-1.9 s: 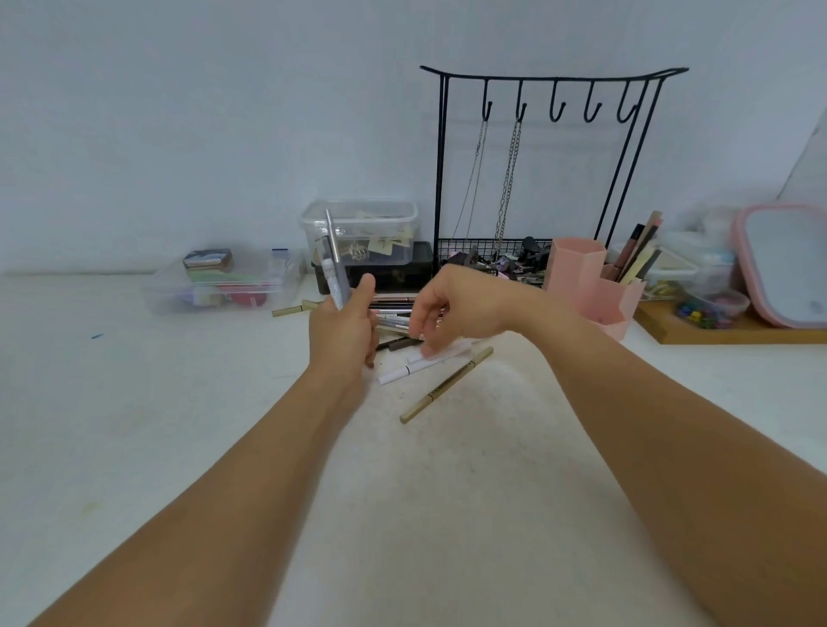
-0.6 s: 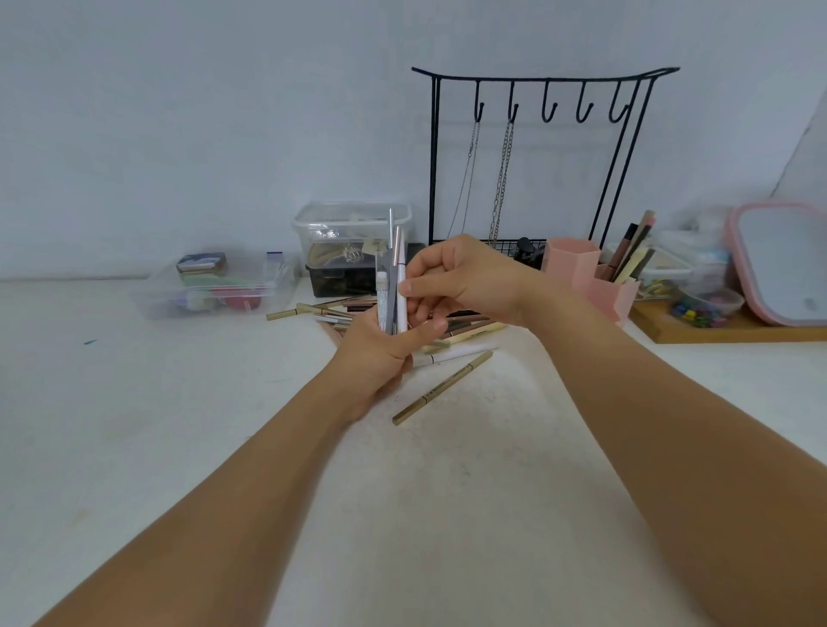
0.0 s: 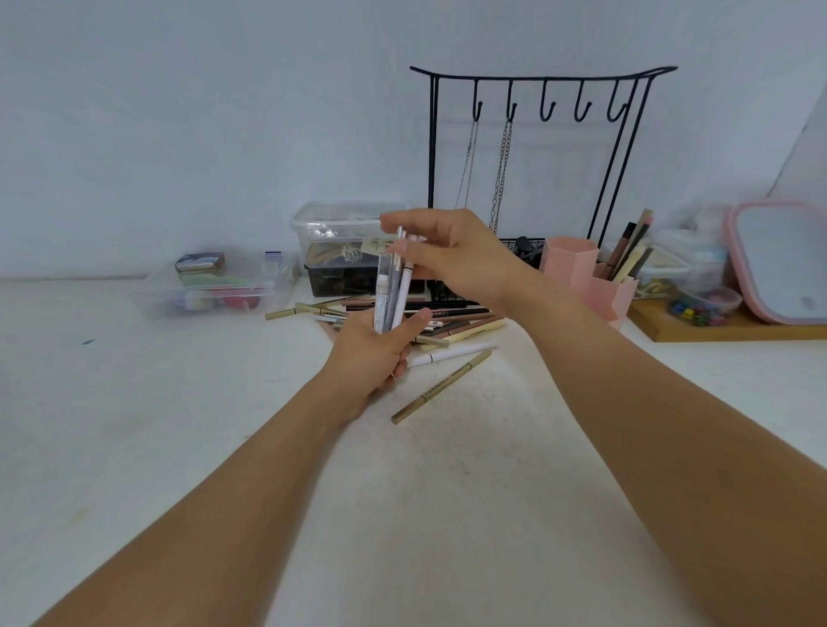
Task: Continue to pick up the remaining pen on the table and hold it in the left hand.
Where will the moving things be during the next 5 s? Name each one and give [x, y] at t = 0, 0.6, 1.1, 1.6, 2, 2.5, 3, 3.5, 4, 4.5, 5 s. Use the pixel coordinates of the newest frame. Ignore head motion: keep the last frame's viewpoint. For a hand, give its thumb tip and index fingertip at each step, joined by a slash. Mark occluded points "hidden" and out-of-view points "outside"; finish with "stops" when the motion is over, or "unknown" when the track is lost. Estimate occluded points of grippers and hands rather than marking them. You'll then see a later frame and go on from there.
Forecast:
bunch of silver and white pens: [389, 287] [347, 276] [369, 279] [376, 287] [358, 279] [358, 280] [360, 279] [355, 282] [365, 286] [369, 286] [359, 285]
white pen: [448, 353] [444, 357] [414, 278] [391, 298] [372, 286] [372, 286] [375, 284] hidden hidden hidden hidden
cream pen: [464, 335] [464, 335] [464, 335] [464, 335] [464, 335] [466, 327] [461, 278] [391, 271] [391, 291] [384, 281] [365, 280]
left hand: [427, 306]/[403, 329] [382, 284]/[371, 318] [415, 279]/[402, 323] [420, 306]/[410, 322] [402, 284]/[383, 319] [399, 289]/[380, 320] [398, 284]/[378, 318] [386, 276]/[411, 315] [397, 274]/[419, 305] [419, 289]/[414, 316] [407, 299]/[385, 328]
right hand: [400, 244]/[384, 220] [439, 360]/[435, 353] [417, 271]/[414, 279] [390, 298]/[398, 301] [480, 334]/[469, 328] [494, 325]/[485, 319] [469, 291]/[466, 292] [390, 287]/[394, 289] [394, 306]/[391, 294] [403, 306]/[385, 308] [483, 332]/[477, 321]

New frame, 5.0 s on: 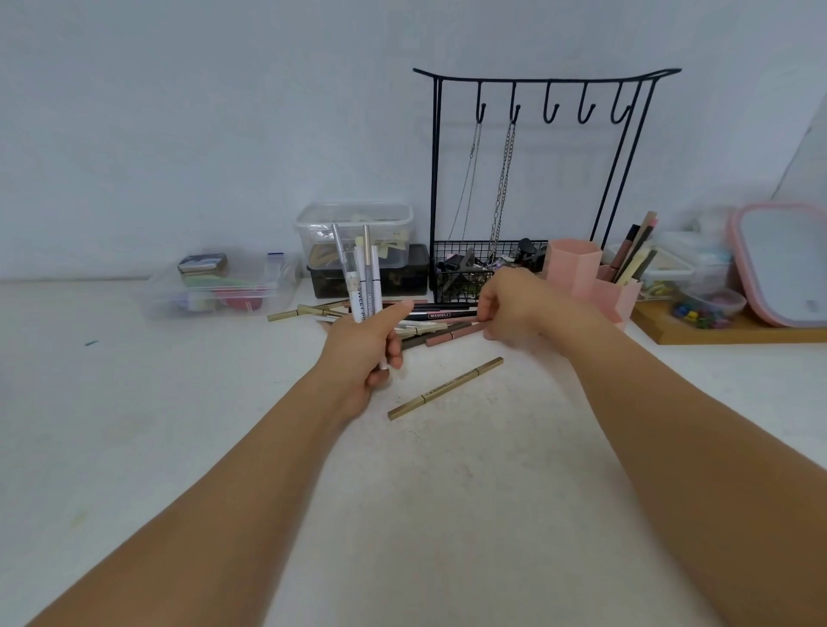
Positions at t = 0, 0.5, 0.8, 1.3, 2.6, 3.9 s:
bunch of silver and white pens: [362, 287] [355, 283] [360, 283] [357, 284] [337, 283] [324, 282]
rose-brown pen: [460, 332] [450, 270] [401, 270] [375, 287] [351, 280] [337, 276]
left hand: [410, 301]/[388, 330] [402, 291]/[411, 318] [395, 272]/[413, 315] [396, 281]/[399, 319] [371, 291]/[371, 310] [368, 281]/[373, 305]
right hand: [485, 334]/[479, 323] [464, 295]/[460, 294] [405, 297]/[402, 299] [399, 308]/[390, 310] [479, 282]/[482, 282] [472, 293]/[468, 283]

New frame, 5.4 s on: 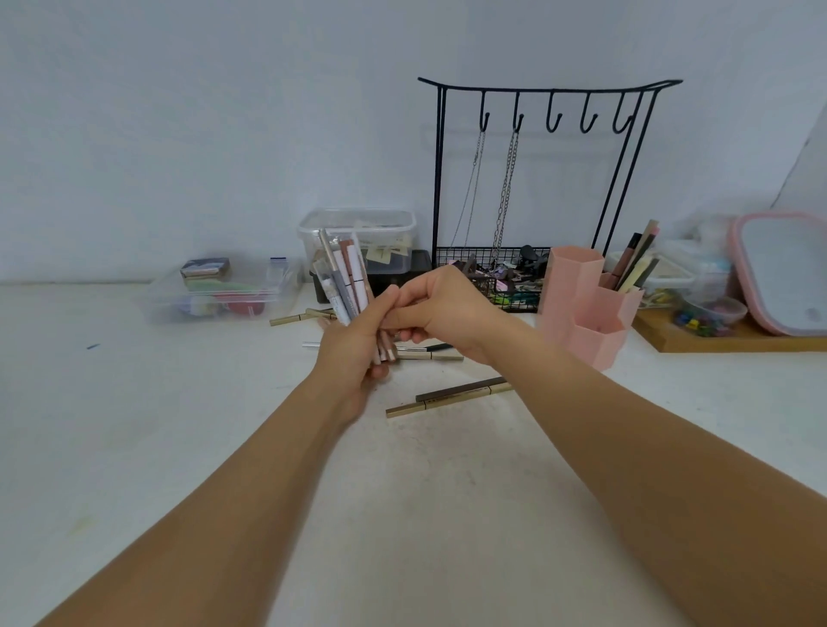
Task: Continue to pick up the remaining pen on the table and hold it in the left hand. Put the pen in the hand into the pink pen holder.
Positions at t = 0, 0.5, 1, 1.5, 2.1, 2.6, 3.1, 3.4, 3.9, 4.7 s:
bunch of silver and white pens: [349, 287] [327, 283] [322, 287] [345, 285] [334, 286] [345, 289] [334, 285] [357, 284] [402, 292] [540, 317]
silver pen: [416, 333] [416, 333] [414, 314] [377, 287] [356, 307] hidden hidden hidden hidden hidden
black pen with lettering: [441, 323] [441, 323] hidden hidden [441, 322] [435, 300] [421, 272] [402, 317] [422, 318] [563, 320]
left hand: [399, 286]/[398, 309] [371, 290]/[370, 320] [364, 294]/[367, 326] [399, 284]/[395, 309] [373, 281]/[381, 310] [393, 294]/[384, 313] [376, 284]/[382, 307] [403, 291]/[403, 310] [427, 322]/[423, 313] [461, 346]/[454, 332]
right hand: [386, 326]/[388, 324] [438, 327]/[430, 319] [453, 326]/[450, 329] [396, 322]/[388, 318] [472, 312]/[469, 305] [477, 308]/[473, 307] [456, 266]/[439, 267] [402, 334]/[405, 329] [364, 302]/[369, 301] [513, 287]/[513, 308]

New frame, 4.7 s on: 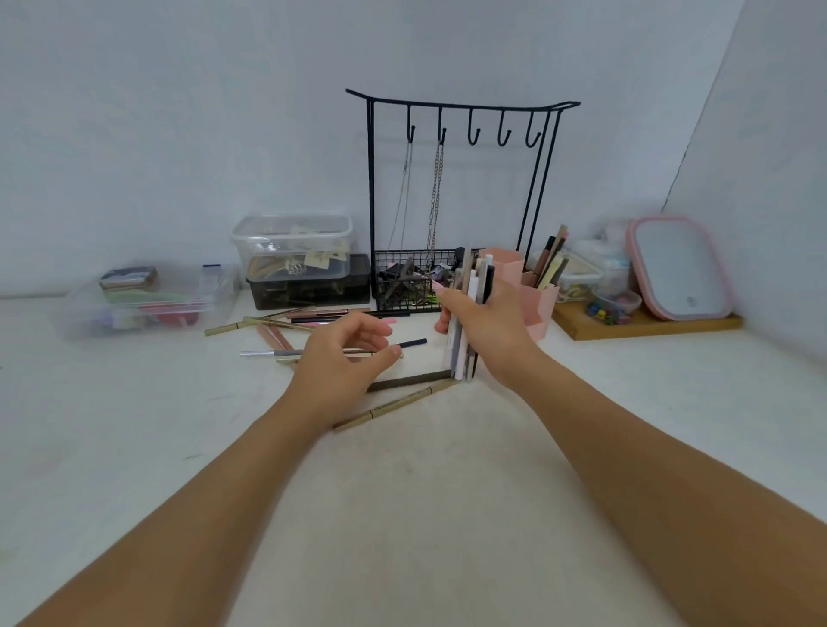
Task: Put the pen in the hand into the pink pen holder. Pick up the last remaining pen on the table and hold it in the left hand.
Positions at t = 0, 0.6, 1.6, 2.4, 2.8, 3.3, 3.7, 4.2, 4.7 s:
bunch of silver and white pens: [468, 314] [538, 327] [503, 219] [495, 249] [490, 264] stops
dark brown pen: [411, 380] [411, 380] [411, 380] [411, 380] [411, 380] [411, 380] [374, 369] [360, 318] [303, 301]
black pen with lettering: [482, 317] [550, 328] [516, 220] hidden hidden hidden hidden hidden hidden
left hand: [399, 345]/[391, 332] [407, 386]/[403, 369] [400, 366]/[394, 360] [390, 373]/[388, 357] [380, 363]/[382, 359] [300, 312]/[308, 309] [305, 315]/[310, 314] [297, 291]/[309, 313] [354, 325]/[356, 324]
right hand: [444, 288]/[444, 308] [509, 318]/[512, 312] [484, 203]/[483, 207] [450, 217]/[507, 166] [370, 336]/[365, 330] [392, 329]/[393, 335] [386, 380]/[382, 368] [361, 316]/[368, 318] [317, 309]/[324, 305]

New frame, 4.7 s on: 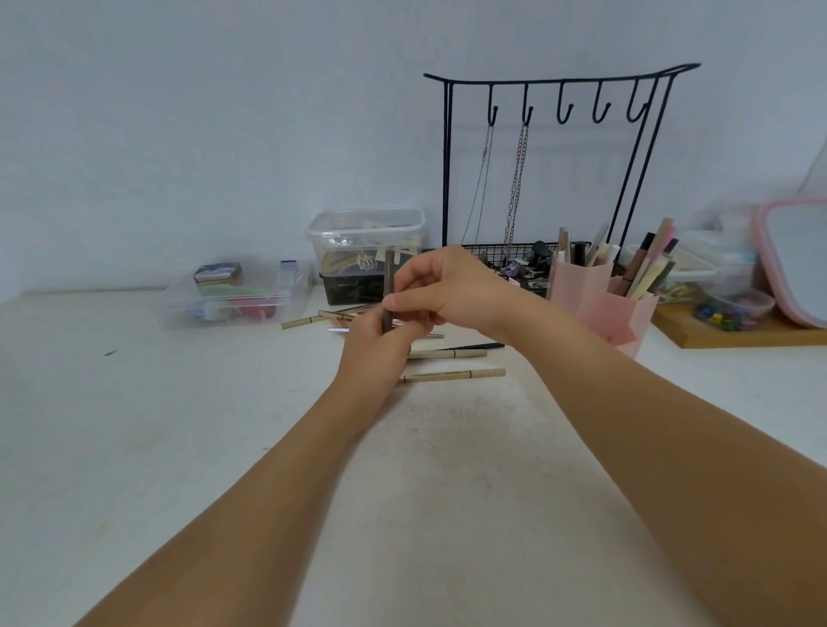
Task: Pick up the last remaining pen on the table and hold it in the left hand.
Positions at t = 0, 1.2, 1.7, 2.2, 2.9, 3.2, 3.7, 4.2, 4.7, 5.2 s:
dark brown pen: [389, 295] [359, 286] [366, 296] [354, 295] [337, 294] [357, 284] [355, 285] [353, 285] [350, 285] [332, 287]
gold pen: [443, 376] [423, 262] [393, 305] [332, 292] [327, 288] [346, 282] [354, 291] [318, 280] [342, 280] hidden
gold pen: [435, 354] [435, 354] [435, 354] [435, 354] [422, 306] [382, 284] [364, 295] [321, 282] [344, 283] hidden
slim black pen: [455, 348] [455, 348] [455, 348] [455, 348] [455, 348] [455, 348] [447, 348] [441, 348] [412, 294] [386, 297]
left hand: [426, 323]/[429, 322] [389, 299]/[403, 311] [387, 296]/[419, 314] [353, 278]/[377, 309] [367, 295]/[368, 325] [396, 281]/[408, 304] [378, 292]/[399, 315] [337, 271]/[341, 323] [367, 287]/[376, 320] [385, 281]/[403, 322]
right hand: [389, 306]/[396, 301] [423, 280]/[426, 282] [394, 314]/[398, 314] [419, 314]/[428, 310] [431, 327]/[439, 331] [390, 309]/[393, 314] [382, 322]/[389, 328] [437, 350]/[440, 346] [411, 287]/[416, 302] [391, 297]/[394, 306]

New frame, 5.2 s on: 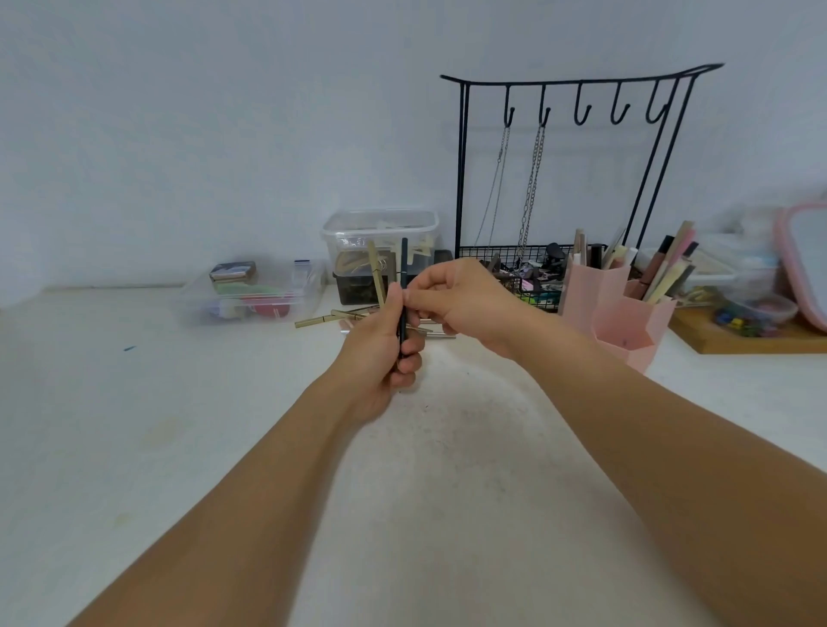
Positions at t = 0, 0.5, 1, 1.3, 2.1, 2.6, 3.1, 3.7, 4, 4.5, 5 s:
dark brown pen: [348, 287] [331, 289] [315, 290] [330, 293] hidden hidden hidden hidden hidden hidden hidden
slim black pen: [403, 297] [306, 285] hidden hidden [327, 276] [324, 280] [329, 273] [261, 276] [260, 287] [331, 278] [358, 278]
dusty pink pen: [376, 351] [371, 348] [402, 343] [427, 313] [323, 272] [330, 280] [316, 274] [249, 277] [249, 286] [323, 279] [351, 279]
silver pen: [418, 334] [418, 334] [418, 334] [418, 334] [418, 334] [401, 329] [362, 261] hidden hidden hidden hidden
peach pen: [359, 357] [359, 357] [359, 357] [359, 357] [359, 357] [359, 357] [343, 363] [327, 369] [355, 355] [392, 267] [356, 294]
left hand: [399, 281]/[416, 323] [332, 292]/[323, 322] [343, 298]/[335, 323] [359, 298]/[363, 319] [348, 277]/[354, 306] [352, 283]/[354, 313] [360, 260]/[367, 303] [286, 283]/[302, 309] [281, 292]/[297, 314] [361, 277]/[352, 323] [386, 288]/[381, 316]
right hand: [404, 297]/[407, 307] [379, 365]/[367, 348] [430, 348]/[428, 340] [452, 279]/[451, 270] [407, 317]/[411, 297] [448, 332]/[453, 344] [382, 298]/[385, 293] [350, 383]/[328, 374] [393, 356]/[384, 367] [400, 302]/[391, 293] [375, 338]/[372, 317]

